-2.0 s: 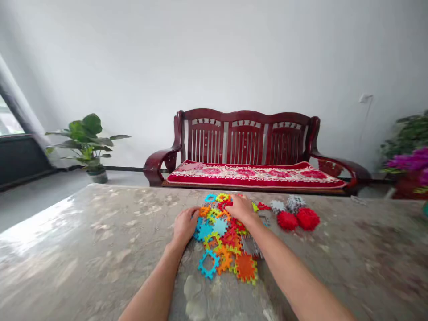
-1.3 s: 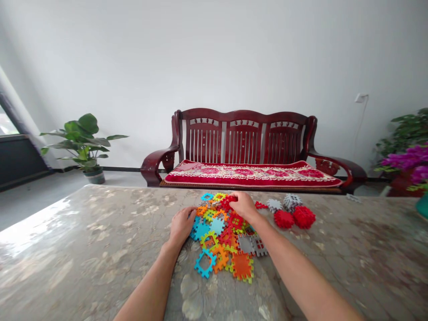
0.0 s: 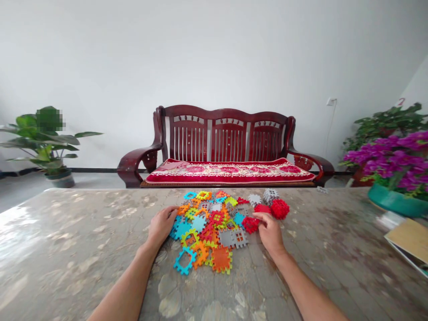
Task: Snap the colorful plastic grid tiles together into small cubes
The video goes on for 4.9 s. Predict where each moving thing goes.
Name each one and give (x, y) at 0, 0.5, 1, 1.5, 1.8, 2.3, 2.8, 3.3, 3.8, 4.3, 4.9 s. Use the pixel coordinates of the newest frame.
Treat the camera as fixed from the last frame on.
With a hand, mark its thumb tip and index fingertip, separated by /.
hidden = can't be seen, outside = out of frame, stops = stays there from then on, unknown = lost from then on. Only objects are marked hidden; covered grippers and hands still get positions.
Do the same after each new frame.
red plastic frame tile: (250, 224) (250, 225) (252, 223) (286, 202) (285, 200) (281, 203) (280, 204) stops
right hand: (259, 223)/(253, 215) (249, 227)/(249, 214) (254, 228)/(249, 213) (287, 208)/(282, 194) (287, 207)/(278, 194) (276, 204)/(286, 193) (278, 206)/(288, 196) (277, 210)/(287, 199) (275, 209)/(276, 199) (223, 225)/(221, 207) (230, 217)/(227, 207)

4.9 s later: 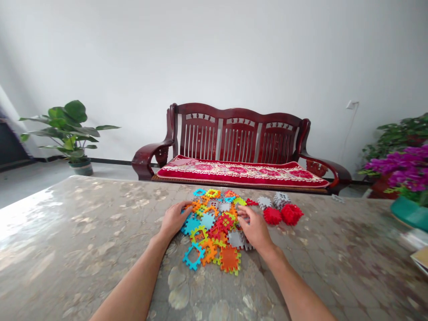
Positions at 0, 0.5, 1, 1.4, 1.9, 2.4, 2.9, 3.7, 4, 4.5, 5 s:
red plastic window tile: (226, 221) (228, 219) (234, 216) (233, 217) (231, 216) (230, 215) (273, 202) (292, 210) stops
right hand: (240, 218)/(236, 207) (230, 226)/(228, 207) (239, 223)/(235, 205) (229, 223)/(231, 205) (228, 220)/(232, 204) (228, 219)/(230, 205) (271, 205)/(272, 191) (291, 209)/(299, 195) (288, 211)/(301, 200) (265, 206)/(263, 195) (228, 231)/(215, 219)

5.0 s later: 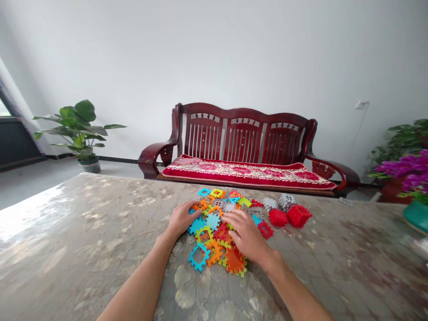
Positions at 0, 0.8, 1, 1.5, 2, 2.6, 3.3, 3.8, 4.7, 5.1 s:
red plastic frame tile: (265, 230) (265, 230) (264, 230) (264, 229) (263, 227) (293, 206) (304, 210) stops
solid blue plastic tile: (256, 220) (256, 220) (252, 222) (253, 230) stops
right hand: (233, 232)/(220, 219) (257, 213)/(252, 202) (255, 219)/(248, 209) (270, 230)/(259, 214) (268, 237)/(255, 224) (287, 214)/(282, 197) (309, 217)/(293, 200) (293, 212)/(301, 197) (281, 196)/(291, 190) (285, 199)/(289, 193)

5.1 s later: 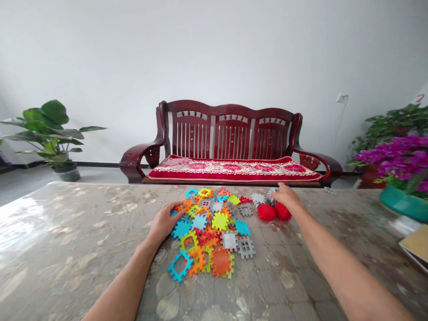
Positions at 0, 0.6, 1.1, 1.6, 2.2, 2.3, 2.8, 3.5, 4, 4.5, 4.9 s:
solid blue plastic tile: (242, 228) (242, 228) (243, 228) (245, 221) (248, 221) (248, 222) (248, 224) (248, 224) (245, 223) hidden hidden
solid orange plastic tile: hidden hidden (184, 205) (182, 206) (177, 206) (176, 206) (174, 206) (177, 207) (170, 209) stops
left hand: (183, 210)/(183, 204) (183, 211)/(182, 204) (181, 210)/(181, 203) (179, 210)/(180, 203) (172, 207)/(173, 199) (171, 207)/(172, 198) (168, 210)/(171, 199) (172, 207)/(176, 202) (200, 221)/(203, 208) (194, 220)/(199, 214) (184, 218)/(186, 220)
right hand: (272, 194)/(277, 187) (266, 206)/(263, 198) (243, 234)/(239, 220) (249, 225)/(245, 214) (254, 221)/(250, 212) (253, 222)/(250, 211) (253, 225)/(248, 215) (253, 222)/(250, 214) (248, 225)/(243, 214) (227, 235)/(220, 224) (236, 228)/(231, 227)

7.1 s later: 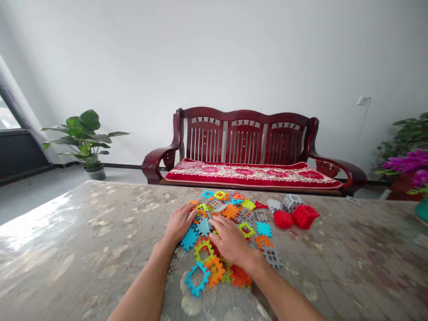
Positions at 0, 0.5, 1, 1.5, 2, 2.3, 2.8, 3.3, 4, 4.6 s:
blue plastic frame tile: (197, 278) (194, 284) (191, 295) (191, 295) (191, 295) (191, 295) (191, 295) (191, 295) (191, 295) (189, 301)
solid lime green plastic tile: hidden (219, 239) (223, 245) (223, 245) (223, 245) (223, 245) (223, 245) (223, 245) (223, 245) (223, 249)
right hand: (212, 233)/(208, 221) (222, 224)/(221, 215) (234, 209)/(229, 204) (226, 208)/(217, 202) (224, 207)/(223, 205) (223, 207)/(222, 204) (226, 205)/(223, 205) (225, 204)/(220, 204) (227, 203)/(222, 201) (227, 216)/(220, 208)

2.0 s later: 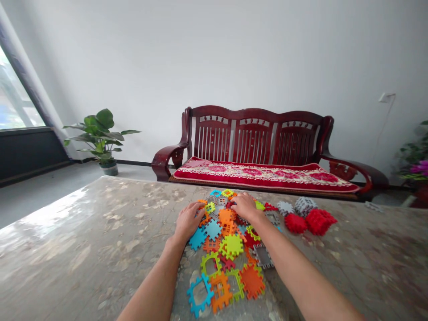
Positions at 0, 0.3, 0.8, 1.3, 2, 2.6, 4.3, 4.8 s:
red plastic grid tile: (231, 205) (230, 205) (230, 205) (229, 205) (233, 208) (231, 209) (267, 225) (297, 218)
right hand: (233, 207)/(232, 205) (231, 208)/(230, 204) (235, 206)/(232, 205) (233, 204)/(229, 204) (236, 203)/(231, 201) (235, 216)/(228, 208) (268, 235)/(261, 215) unknown

